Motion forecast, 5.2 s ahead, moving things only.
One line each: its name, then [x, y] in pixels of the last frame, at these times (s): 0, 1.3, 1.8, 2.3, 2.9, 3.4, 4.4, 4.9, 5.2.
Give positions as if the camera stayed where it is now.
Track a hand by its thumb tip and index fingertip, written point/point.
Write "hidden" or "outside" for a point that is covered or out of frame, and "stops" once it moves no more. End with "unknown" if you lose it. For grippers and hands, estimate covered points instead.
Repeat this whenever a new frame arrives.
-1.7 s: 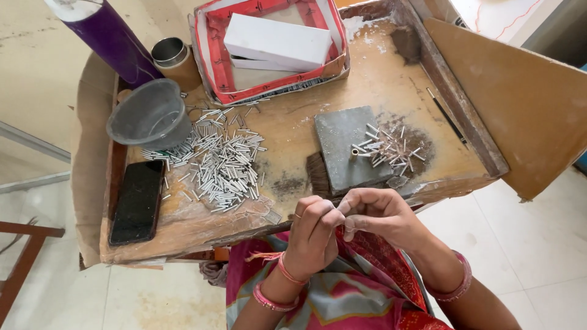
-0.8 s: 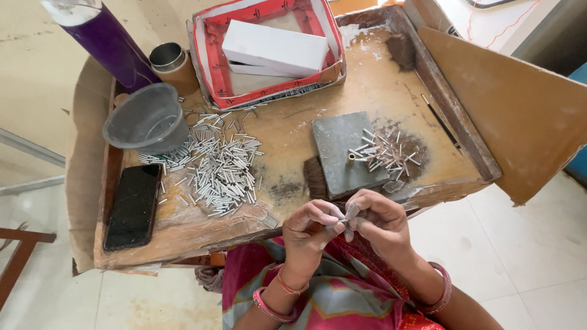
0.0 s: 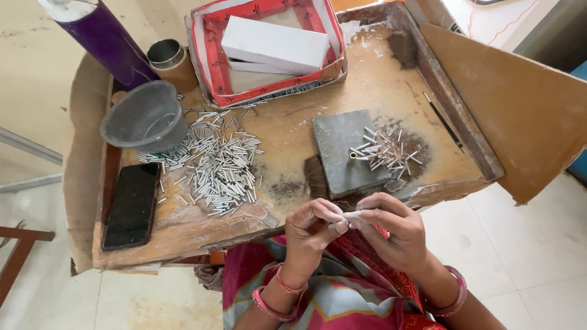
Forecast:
small metal ferrule: [349, 217] [351, 224] [353, 229] [356, 236] hidden hidden hidden hidden hidden
left hand: [346, 224]/[338, 222] [349, 225]/[341, 225] [350, 227]/[345, 231] [358, 242]/[345, 241] [326, 193]/[320, 167] [306, 177]/[309, 170] [329, 215]/[331, 208] [326, 216]/[325, 217] [274, 184]/[270, 180]
right hand: [357, 223]/[353, 212] [356, 227]/[359, 221] [360, 231]/[363, 224] [364, 244]/[366, 239] [369, 175]/[370, 171] [322, 199]/[319, 191] [343, 211]/[337, 210] [337, 219]/[339, 211] [343, 211]/[345, 205]

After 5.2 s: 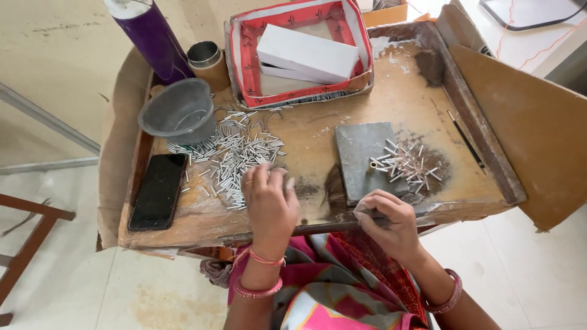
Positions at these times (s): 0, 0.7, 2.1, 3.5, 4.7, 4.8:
small metal ferrule: hidden [363, 207] [367, 224] [373, 223] hidden hidden
left hand: [294, 183]/[290, 178] [357, 210]/[359, 203] [364, 229]/[356, 226] [372, 227]/[366, 230] [330, 195]/[333, 184] [331, 201]/[333, 186]
right hand: [359, 215]/[362, 209] [375, 207]/[370, 208] [379, 228]/[378, 222] [378, 229]/[382, 223] [341, 201]/[342, 193] [340, 202]/[342, 193]

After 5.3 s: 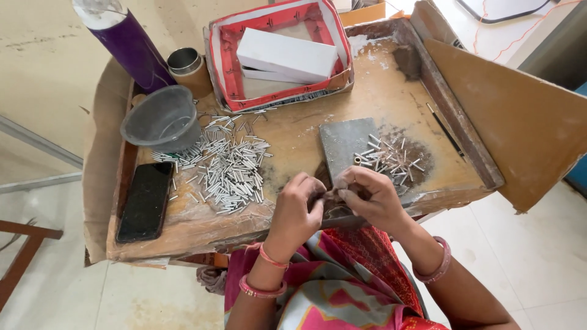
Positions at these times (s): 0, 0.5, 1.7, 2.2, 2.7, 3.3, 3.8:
small tuft of brown bristles: [330, 193] [345, 215] [343, 206] [356, 205] hidden hidden hidden
left hand: [322, 203]/[323, 193] [334, 215]/[335, 213] [283, 187]/[291, 179] [347, 210]/[351, 202] [345, 225]/[352, 218] [355, 227]/[346, 225] [354, 225]/[345, 224]
right hand: [343, 195]/[341, 190] [344, 226]/[343, 209] [346, 208]/[349, 202] [364, 203]/[357, 204] [366, 226]/[359, 218] [373, 224]/[369, 218] [367, 227]/[367, 218]

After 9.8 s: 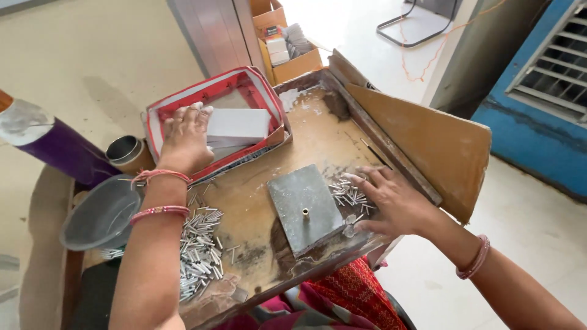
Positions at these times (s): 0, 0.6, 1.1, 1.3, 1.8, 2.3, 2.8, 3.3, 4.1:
white box lid: [227, 124] [226, 100] [152, 150] [102, 155] [78, 156] [84, 150] [109, 146] [192, 127] [225, 109]
bunch of metal ferrules with bristles: [350, 192] [348, 185] [360, 165] [364, 150] [230, 81] hidden hidden hidden hidden
left hand: [206, 146]/[206, 109] [213, 130]/[202, 91] [170, 171]/[128, 157] [150, 172]/[88, 164] [141, 176]/[75, 168] [144, 175]/[77, 163] [156, 172]/[96, 155] [192, 140]/[192, 104] [284, 272]/[274, 253]
right hand: [357, 226]/[348, 173] [339, 190]/[345, 181] [350, 167]/[351, 159] [353, 137]/[350, 142] [217, 84]/[218, 83] [197, 129]/[197, 123] [186, 129]/[173, 120] [350, 168]/[350, 162] [355, 198]/[351, 189]

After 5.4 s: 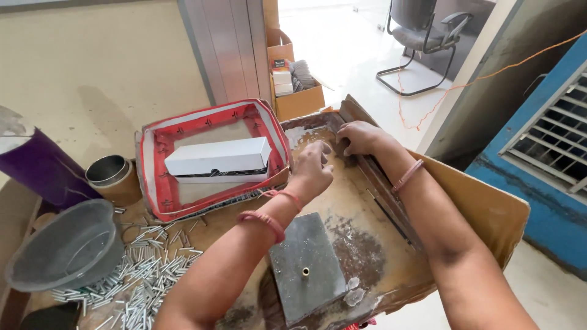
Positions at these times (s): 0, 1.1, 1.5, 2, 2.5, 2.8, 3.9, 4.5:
bundle of brown hair: [345, 148] [356, 109] [321, 149] [227, 223] [218, 254] [230, 247] [267, 257] [253, 256]
left hand: [329, 166]/[327, 152] [331, 164]/[348, 149] [221, 262]/[242, 243] [113, 314]/[109, 307] outside outside [250, 230]/[258, 219] [252, 265]/[250, 247]
right hand: [347, 154]/[340, 142] [351, 112]/[354, 101] [314, 160]/[310, 150] [222, 225]/[242, 226] [246, 260]/[201, 281] [246, 250]/[220, 262] [272, 268]/[266, 256] [268, 264]/[272, 258]

